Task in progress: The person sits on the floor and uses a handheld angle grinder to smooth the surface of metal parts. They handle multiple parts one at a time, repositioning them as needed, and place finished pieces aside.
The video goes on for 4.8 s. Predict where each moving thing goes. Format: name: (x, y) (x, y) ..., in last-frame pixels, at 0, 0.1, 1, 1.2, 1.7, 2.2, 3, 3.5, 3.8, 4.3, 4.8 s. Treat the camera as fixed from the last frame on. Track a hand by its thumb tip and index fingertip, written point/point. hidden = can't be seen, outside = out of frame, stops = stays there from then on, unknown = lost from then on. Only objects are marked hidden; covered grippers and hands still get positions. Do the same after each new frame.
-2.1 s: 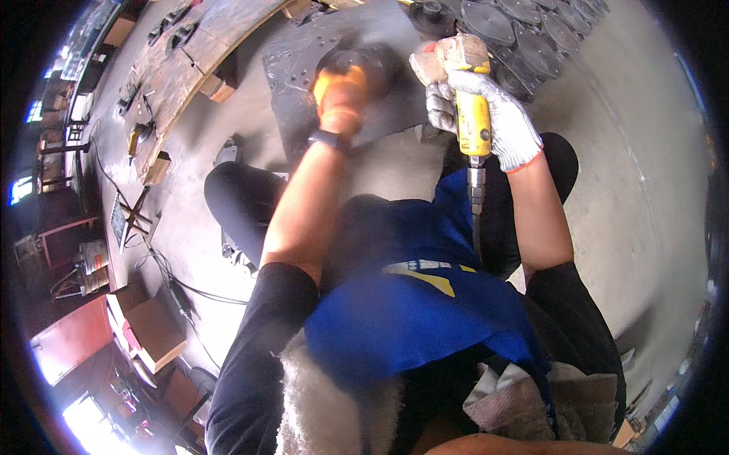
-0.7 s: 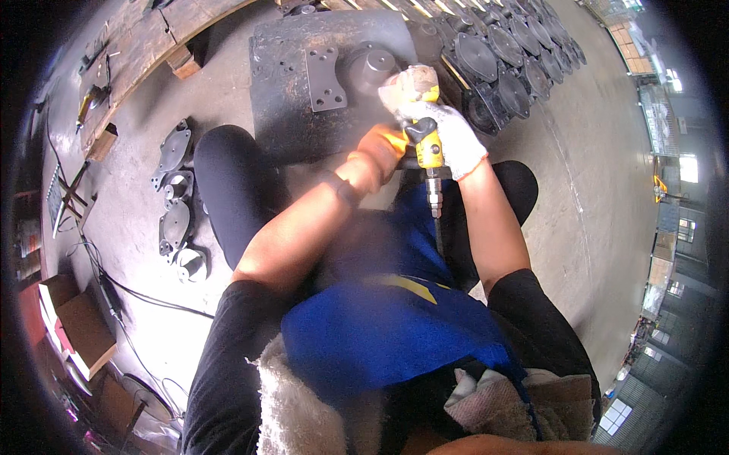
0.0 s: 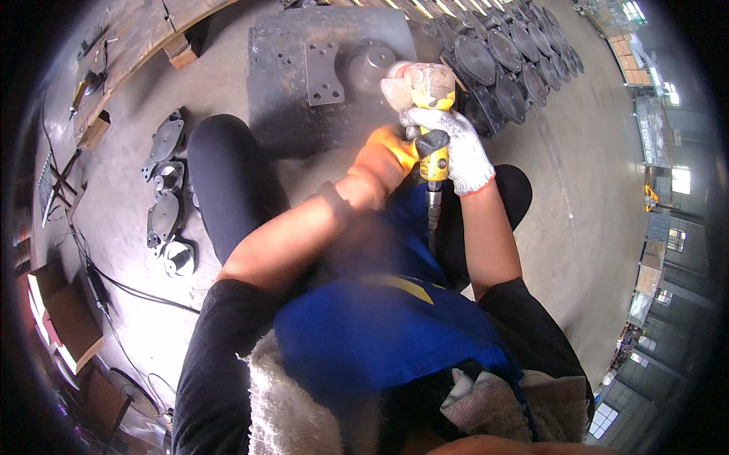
yellow pneumatic angle grinder: (432, 119) (428, 124) (422, 122) (426, 123) (421, 122) (421, 125) (432, 115) (430, 118) (437, 114) (430, 96) (432, 91)
left hand: (412, 152)/(419, 146) (407, 150)/(413, 143) (400, 156)/(403, 147) (410, 150)/(410, 146) (405, 153)/(409, 145) (389, 157)/(396, 150) (408, 145)/(413, 139) (399, 141)/(405, 135) (414, 138)/(418, 133) (412, 124)/(411, 132) (400, 122)/(403, 121)
right hand: (422, 119)/(410, 119) (420, 119)/(408, 117) (411, 121)/(400, 118) (415, 122)/(402, 122) (412, 127)/(399, 122) (408, 119)/(401, 119) (427, 105)/(412, 104) (423, 107)/(410, 109) (432, 105)/(417, 104) (419, 79)/(403, 82) (417, 75)/(404, 78)

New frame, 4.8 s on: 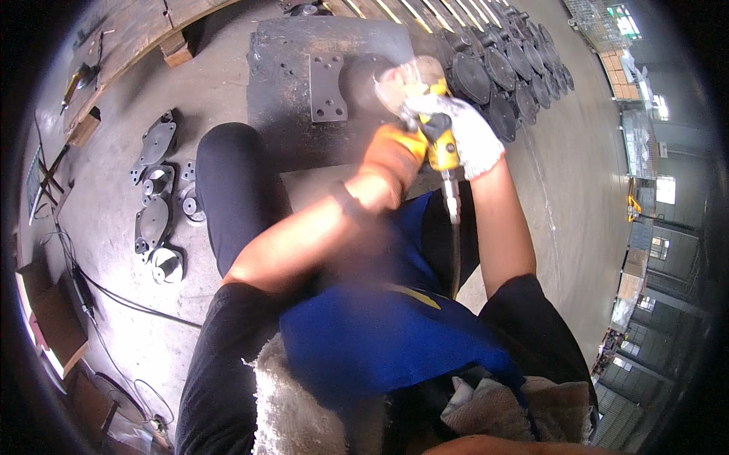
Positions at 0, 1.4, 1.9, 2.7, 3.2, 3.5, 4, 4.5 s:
yellow pneumatic angle grinder: (433, 114) (365, 131) (352, 94) (362, 82) (362, 95) (375, 121) (370, 122) (369, 81)
left hand: (398, 141)/(401, 139) (360, 175)/(364, 158) (345, 123)/(353, 122) (365, 106)/(356, 116) (369, 122)/(363, 127) (384, 150)/(377, 151) (380, 159)/(376, 153) (373, 102)/(368, 113)
right hand: (422, 98)/(409, 100) (362, 122)/(341, 129) (344, 79)/(329, 83) (345, 69)/(334, 76) (343, 84)/(335, 89) (355, 118)/(347, 122) (346, 122)/(340, 126) (352, 74)/(344, 83)

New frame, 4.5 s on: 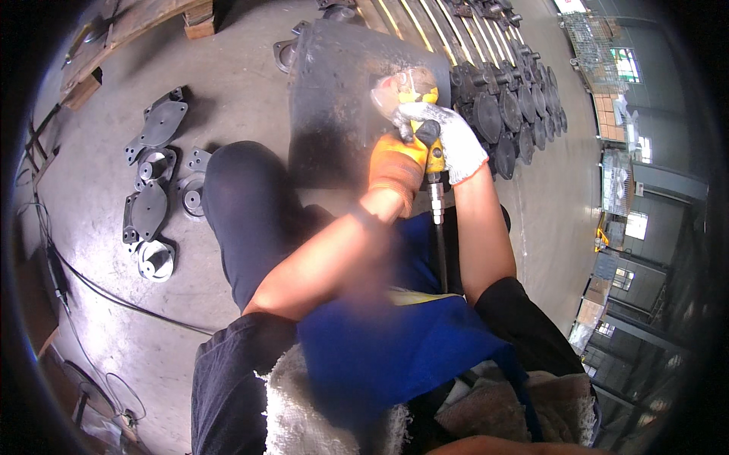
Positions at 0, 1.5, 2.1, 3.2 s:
yellow pneumatic angle grinder: (424, 118) (489, 197) (490, 207) (465, 189)
dark metal casting with round hub and drilled plate: hidden (399, 111) (412, 132) (417, 142)
left hand: (421, 138)/(409, 144) (378, 91)/(369, 69) (366, 132)/(348, 129) (436, 213)/(440, 204)
right hand: (416, 110)/(404, 115) (491, 187)/(475, 182) (488, 198)/(478, 197) (475, 187)/(460, 183)

